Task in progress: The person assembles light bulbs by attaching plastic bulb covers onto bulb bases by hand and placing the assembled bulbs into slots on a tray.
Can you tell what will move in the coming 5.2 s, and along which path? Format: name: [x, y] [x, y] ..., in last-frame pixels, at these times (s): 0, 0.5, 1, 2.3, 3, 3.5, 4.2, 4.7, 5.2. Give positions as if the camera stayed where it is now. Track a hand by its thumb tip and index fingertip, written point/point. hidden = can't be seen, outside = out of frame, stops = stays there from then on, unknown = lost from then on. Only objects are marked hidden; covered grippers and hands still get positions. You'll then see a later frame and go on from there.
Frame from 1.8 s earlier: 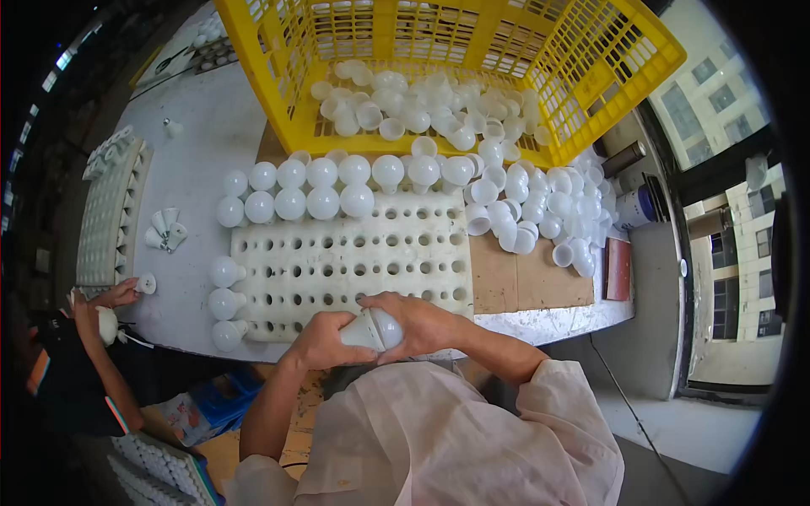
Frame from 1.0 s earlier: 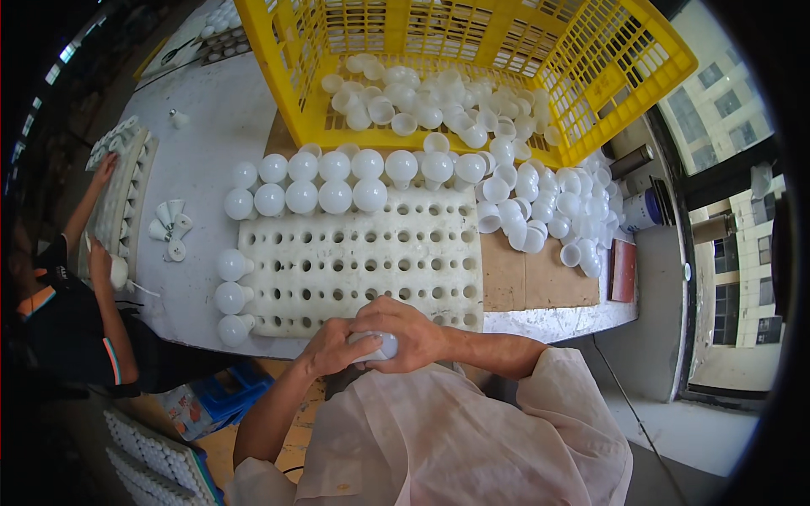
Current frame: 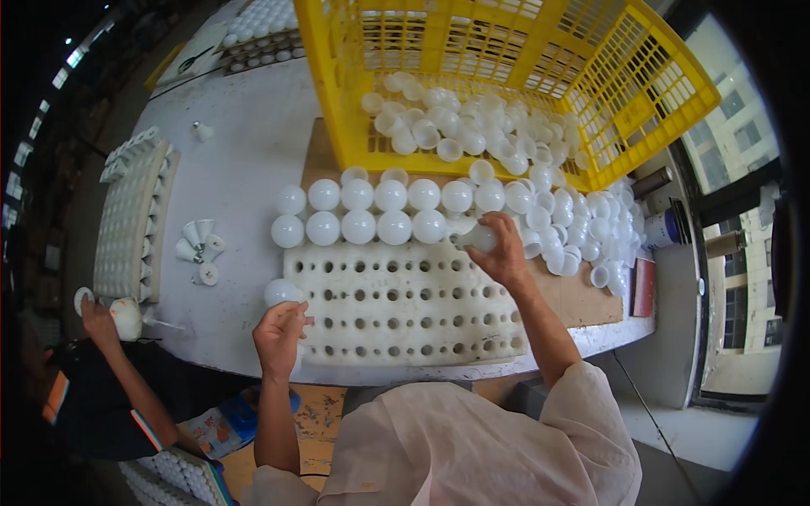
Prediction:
white light bulb: [478, 238] [466, 227] stops
white plastic bulb cover: hidden hidden [536, 233] [496, 329] [468, 372] [455, 340] [500, 228] stops
white conical bulb base: [209, 273] [209, 281] [202, 301] [474, 353] [460, 378] [443, 353] hidden hidden hidden
white conical bulb base: hidden hidden hidden [231, 287] [231, 287] [231, 287] [208, 270] [221, 280] [195, 330]
left hand: [303, 321]/[300, 306] [204, 297]/[197, 276] [214, 309]/[198, 301] [463, 369]/[469, 352] [462, 392]/[448, 367] [439, 368]/[428, 356] [221, 295]/[208, 282] [221, 290]/[211, 274] [209, 332]/[195, 325]
right hand: [473, 252]/[484, 224] [503, 270]/[511, 256] [531, 241]/[550, 220] [521, 353]/[489, 303] [460, 391]/[447, 359] [449, 362]/[451, 328] [534, 243]/[543, 228] [546, 276]/[559, 259] [518, 259]/[521, 239]

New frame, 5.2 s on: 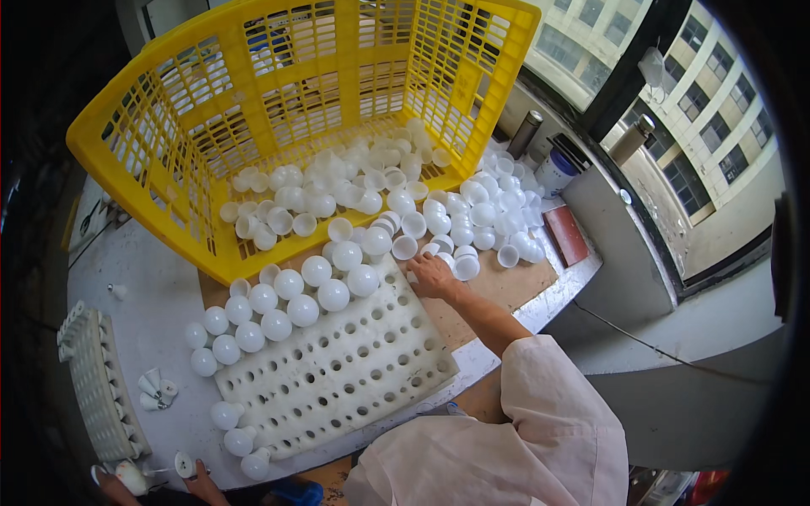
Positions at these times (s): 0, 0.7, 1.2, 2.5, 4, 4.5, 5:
white plastic bulb cover: hidden [467, 297] [458, 280] [397, 387] [403, 321] [391, 266] [391, 266]
white conical bulb base: [185, 466] [304, 418] [348, 419] [363, 436] [371, 343] hidden hidden
left hand: [198, 464]/[186, 462] [316, 424]/[297, 403] [348, 430]/[340, 407] [383, 430]/[383, 415] [340, 421]/[330, 403] [214, 434]/[208, 425] [184, 409]/[175, 400]
right hand: [414, 286]/[410, 267] [452, 334]/[434, 296] [455, 296]/[460, 267] [409, 410]/[376, 372] [397, 340]/[396, 306] [457, 292]/[443, 273] [476, 306]/[478, 287]

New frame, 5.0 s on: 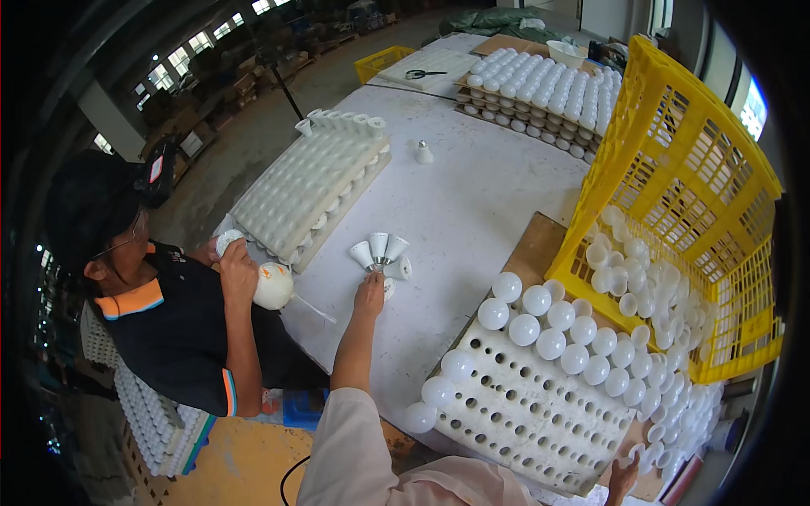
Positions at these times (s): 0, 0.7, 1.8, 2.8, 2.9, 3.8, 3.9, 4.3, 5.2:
white plastic bulb cover: hidden hidden [588, 490] [564, 499] [565, 500] [586, 419] [549, 406] [530, 399] [483, 379]
white conical bulb base: [385, 288] [396, 342] [561, 487] [555, 492] [556, 493] hidden hidden hidden hidden
white conical bulb base: [229, 243] [229, 243] [229, 243] [229, 243] [229, 243] [229, 243] [229, 243] [229, 243] [354, 302]
left hand: [377, 290]/[379, 276] [403, 345]/[397, 333] [549, 503]/[554, 484] [545, 505]/[541, 491] outside/[541, 491] [512, 455]/[513, 442] [499, 453]/[501, 439] [379, 335]/[374, 317] [358, 297]/[348, 296]
right hand: [620, 464]/[633, 455] [588, 476]/[587, 465] [557, 505]/[587, 468] [543, 505]/[566, 480] [544, 505]/[567, 483] [569, 423]/[593, 401] [534, 415]/[555, 391] [474, 401]/[474, 371] [611, 479]/[629, 483]

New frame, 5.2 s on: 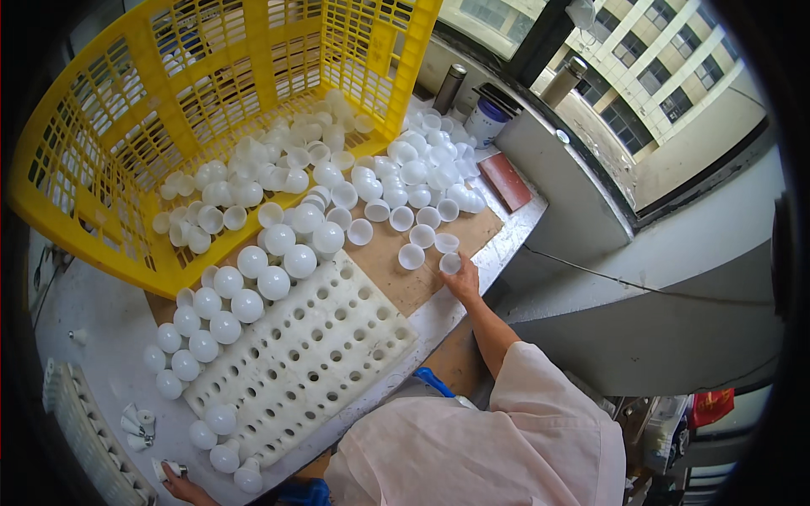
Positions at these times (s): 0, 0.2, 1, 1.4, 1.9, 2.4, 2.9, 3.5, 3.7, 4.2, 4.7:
white plastic bulb cover: [451, 263] [443, 266] [377, 350] [371, 355] [372, 396] [368, 416] [360, 421] [281, 406] [252, 393] [239, 399] [239, 399]
white conical bulb base: [167, 469] [173, 467] [342, 379] [339, 386] [352, 406] [353, 425] [351, 432] [289, 430] hidden hidden hidden
white conical bulb base: hidden hidden hidden hidden hidden [155, 448] [155, 448] [155, 448] [155, 448] [164, 443] [163, 471]
left hand: [164, 464]/[167, 468] [168, 468]/[166, 457] [348, 398]/[348, 376] [347, 402]/[346, 383] [373, 415]/[355, 396] [360, 416]/[354, 408] [353, 417]/[354, 416] [281, 428]/[294, 419] [234, 455]/[225, 447] [170, 448]/[155, 438] [171, 464]/[166, 466]
right hand: [441, 277]/[462, 254] [432, 277]/[452, 252] [395, 363]/[348, 336] [389, 374]/[345, 343] [380, 415]/[335, 392] [373, 422]/[335, 420] [362, 432]/[327, 427] [302, 429]/[270, 403] [271, 401]/[239, 384] [320, 358]/[303, 340] [404, 267]/[424, 241]

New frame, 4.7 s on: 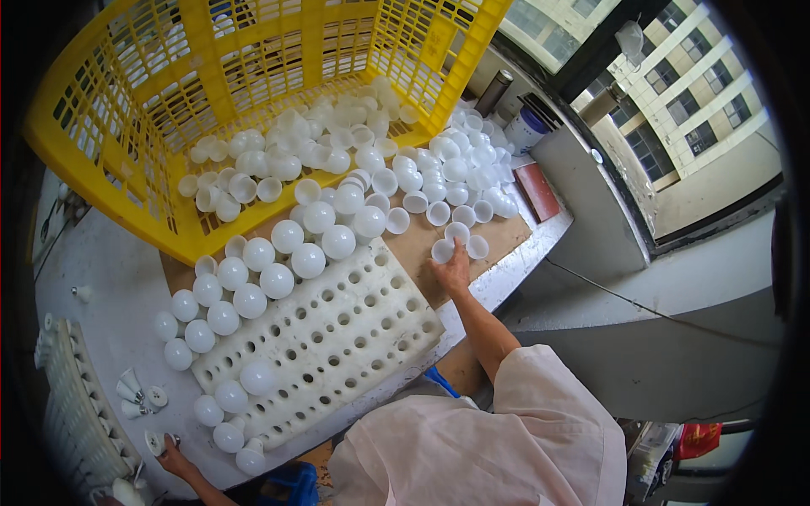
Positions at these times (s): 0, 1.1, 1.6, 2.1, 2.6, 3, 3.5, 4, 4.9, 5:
white plastic bulb cover: [443, 250] [410, 331] [399, 380] [383, 398] [296, 350] [283, 360] stops
white conical bulb base: [156, 443] [384, 365] [383, 395] [367, 415] hidden hidden hidden hidden hidden hidden
white plastic bulb cover: [477, 248] [477, 248] [477, 248] [477, 248] [477, 248] [477, 248] [477, 248] [472, 251] [421, 355] [418, 358]
white conical bulb base: hidden hidden hidden [150, 485] [150, 485] [150, 408] [164, 424] [214, 453] [447, 418] [442, 424]
left hand: [165, 436]/[159, 437] [384, 380]/[381, 360] [393, 406]/[376, 386] [383, 410]/[372, 400] [231, 435]/[222, 428] [168, 425]/[148, 413] [173, 423]/[165, 421] [204, 450]/[199, 429] [401, 400]/[394, 384] [399, 402]/[392, 386]
right hand: [433, 261]/[456, 238] [419, 357]/[383, 314] [406, 402]/[359, 371] [382, 412]/[360, 402] [304, 364]/[281, 342] [327, 369]/[308, 346] [468, 273]/[490, 256] [460, 263]/[479, 243] [438, 365]/[389, 333] [437, 368]/[387, 337]

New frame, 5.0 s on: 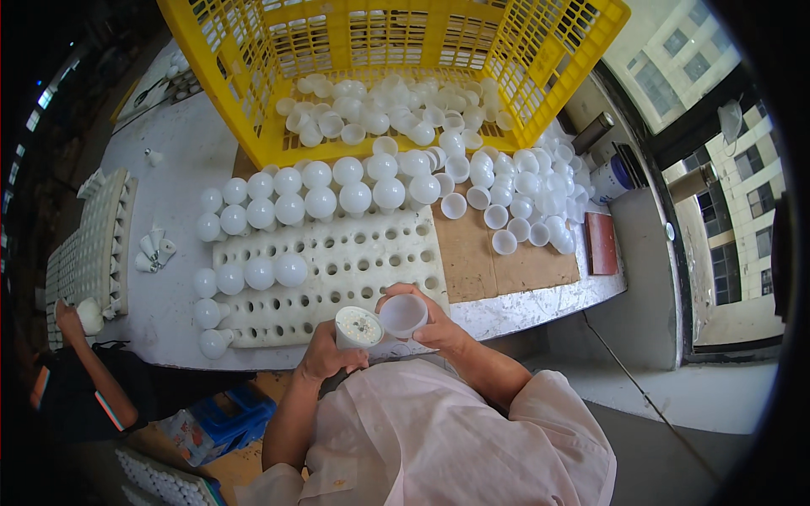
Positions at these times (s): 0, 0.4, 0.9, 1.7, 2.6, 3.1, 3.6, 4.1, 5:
white plastic bulb cover: [402, 315] [381, 337] [369, 351] [356, 275] [326, 264] stops
white conical bulb base: [357, 329] [342, 343] [317, 344] hidden hidden hidden hidden hidden hidden
white plastic bulb cover: [504, 242] [504, 242] [504, 242] [504, 242] [504, 242] [508, 249] [473, 257] [424, 301] [363, 341]
white conical bulb base: hidden hidden hidden hidden [179, 251] [164, 247] [297, 292] [374, 310] [346, 341]
left hand: [366, 353]/[370, 337] [365, 369]/[357, 344] [361, 373]/[354, 345] [319, 343]/[313, 325] [187, 256]/[181, 248] [168, 244]/[165, 241] [301, 316]/[308, 285] [377, 332]/[383, 311] [358, 365]/[350, 344]
right hand: [416, 336]/[388, 288] [379, 366]/[358, 311] [365, 371]/[340, 339] [352, 299]/[355, 262] [416, 299]/[420, 278] [496, 268]/[522, 261] [460, 269]/[484, 248] [421, 327]/[409, 278] [366, 365]/[340, 315]

